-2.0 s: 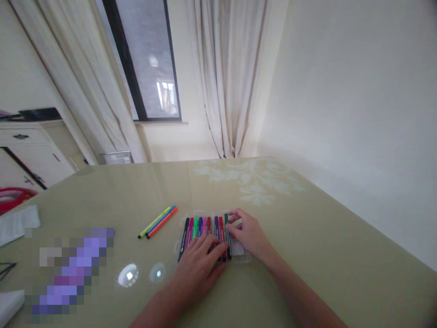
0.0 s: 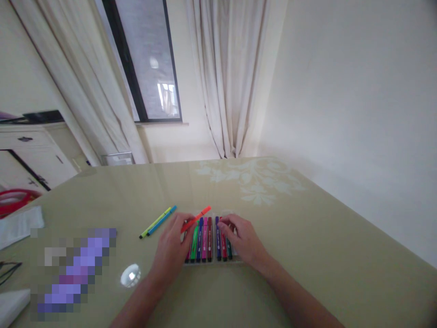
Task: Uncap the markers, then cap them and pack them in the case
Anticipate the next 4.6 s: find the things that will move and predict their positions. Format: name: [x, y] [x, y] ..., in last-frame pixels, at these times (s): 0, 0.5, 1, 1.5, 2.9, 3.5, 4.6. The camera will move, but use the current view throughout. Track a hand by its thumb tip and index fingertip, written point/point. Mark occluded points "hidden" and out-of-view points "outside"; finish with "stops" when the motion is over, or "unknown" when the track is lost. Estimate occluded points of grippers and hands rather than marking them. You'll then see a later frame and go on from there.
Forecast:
orange marker: [196, 219] [224, 223] [243, 222] [229, 236] [224, 235] stops
light blue marker: [162, 220] [162, 220] [162, 220] [162, 220] [169, 213] [212, 235] [232, 229]
left hand: [193, 224]/[194, 222] [211, 247]/[224, 237] [223, 262]/[229, 246] [221, 260]/[231, 249] [165, 222]/[163, 220] [211, 239]/[213, 232] [220, 260]/[233, 243]
right hand: [221, 224]/[219, 227] [227, 216]/[220, 216] [237, 209]/[236, 208] [228, 223]/[228, 221] [227, 224]/[224, 227] [218, 222]/[216, 227] [232, 212]/[230, 207]

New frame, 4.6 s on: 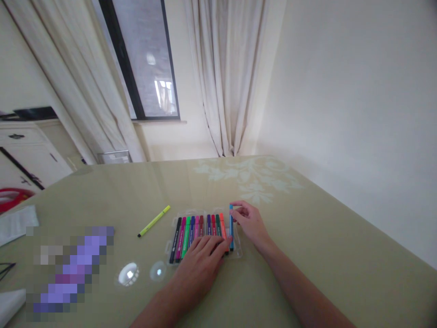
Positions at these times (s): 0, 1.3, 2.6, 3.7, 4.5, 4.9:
yellow marker: [154, 221] [154, 221] [236, 230] [236, 234] [236, 236] [234, 238]
left hand: [219, 258]/[232, 240] [216, 248]/[225, 237] [220, 257]/[230, 239] [213, 258]/[236, 248] [215, 259]/[237, 250] [219, 261]/[238, 249]
right hand: [231, 210]/[229, 205] [228, 219]/[226, 221] [231, 209]/[229, 207] [233, 218]/[230, 219] [232, 221]/[232, 225] [231, 218]/[229, 222]

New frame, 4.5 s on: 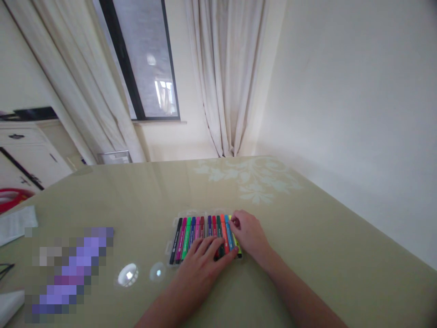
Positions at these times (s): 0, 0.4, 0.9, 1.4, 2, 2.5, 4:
clear plastic marker case: [206, 237] [205, 237] [206, 238] [207, 219] [213, 227] [210, 226] [215, 229]
yellow marker: [236, 237] [234, 239] [215, 224] stops
left hand: [215, 260]/[237, 251] [219, 262]/[238, 250] [185, 221]/[179, 226] [202, 227]/[200, 209] [210, 240]/[211, 219] [210, 235]/[209, 218] [213, 241]/[214, 225]
right hand: [232, 222]/[231, 225] [231, 219]/[229, 222] [233, 217]/[234, 220] [224, 211]/[218, 210] [219, 234]/[207, 225] [216, 233]/[202, 225] [229, 211]/[228, 205]

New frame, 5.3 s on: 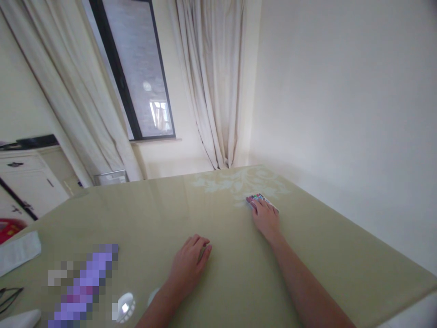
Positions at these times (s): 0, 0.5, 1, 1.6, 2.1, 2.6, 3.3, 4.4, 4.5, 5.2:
clear plastic marker case: [261, 204] [262, 206] [262, 206] [260, 205] [209, 230] [205, 232] [210, 242] [217, 245] stops
left hand: [209, 245]/[210, 246] [206, 246]/[206, 254] [204, 247]/[196, 265] [206, 247]/[198, 265] [219, 261]/[210, 229] [206, 247]/[208, 229] [212, 255]/[215, 236] [211, 253]/[211, 239] [210, 252]/[211, 239] [200, 244]/[203, 228]
right hand: [256, 208]/[252, 201] [208, 250]/[203, 239] [208, 250]/[203, 239] [263, 204]/[270, 202] [218, 228]/[219, 223] [215, 235]/[213, 220] [214, 243]/[208, 235] [230, 222]/[228, 221] [229, 223]/[227, 221] [235, 208]/[230, 211]

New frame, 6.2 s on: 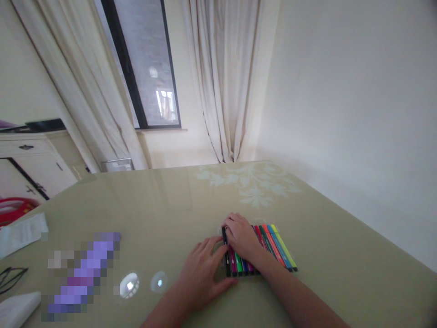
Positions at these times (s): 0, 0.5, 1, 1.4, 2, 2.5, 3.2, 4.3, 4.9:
clear plastic marker case: [257, 249] [256, 247] [256, 246] [254, 247] [253, 248] [249, 244] [248, 250] [248, 249] [242, 240]
black and magenta markers: [229, 254] [231, 252] [224, 239] [181, 222] [178, 232] stops
bright green and navy markers: [241, 263] [241, 263] [241, 263] [241, 263] [238, 252] [238, 247] [212, 227] [188, 235] [188, 235]
pink and brown markers: [250, 267] [250, 267] [250, 267] [250, 267] [250, 267] [250, 267] [250, 267] [244, 252] [247, 235]
left hand: [234, 282]/[231, 248] [232, 278]/[224, 233] [220, 250]/[222, 231] [180, 230]/[175, 230] [238, 284]/[236, 253] [232, 279]/[230, 241] [200, 241]/[209, 221] [229, 282]/[225, 249] [226, 270]/[222, 238]
right hand: [228, 227]/[222, 231] [223, 220]/[227, 231] [220, 219]/[223, 232] [234, 212]/[234, 224] [225, 221]/[230, 229] [233, 211]/[239, 226] [229, 212]/[226, 219] [229, 217]/[235, 226] [243, 202]/[246, 216]

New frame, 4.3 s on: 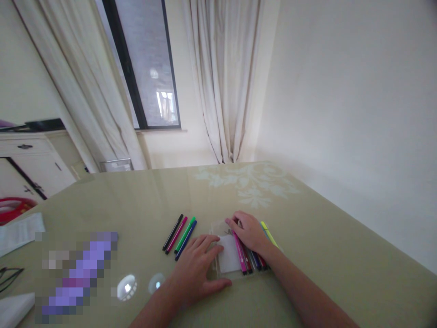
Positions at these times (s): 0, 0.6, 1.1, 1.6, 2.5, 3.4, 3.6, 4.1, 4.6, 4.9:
clear plastic marker case: [246, 250] [241, 241] [242, 243] [242, 240] [241, 241] [240, 239] stops
pink and brown markers: [242, 252] [245, 235] [213, 230] [191, 225] [177, 235] stops
purple and red markers: [256, 260] [256, 260] [256, 260] [256, 260] [252, 250] [231, 249] [221, 241] [190, 222] [179, 234] [179, 234]
left hand: [227, 283]/[224, 249] [224, 270]/[221, 238] [204, 241]/[209, 229] [183, 234]/[185, 230] [225, 271]/[228, 248] [226, 266]/[223, 232] [208, 250]/[218, 231] [179, 238]/[188, 226] [224, 271]/[228, 249] [221, 265]/[228, 251]
right hand: [227, 217]/[234, 226] [241, 202]/[245, 216] [232, 209]/[228, 218] [236, 213]/[239, 223] [234, 211]/[240, 221] [234, 210]/[239, 226] [219, 221]/[221, 232] [246, 205]/[247, 218] [241, 211]/[243, 220] [240, 211]/[243, 219]

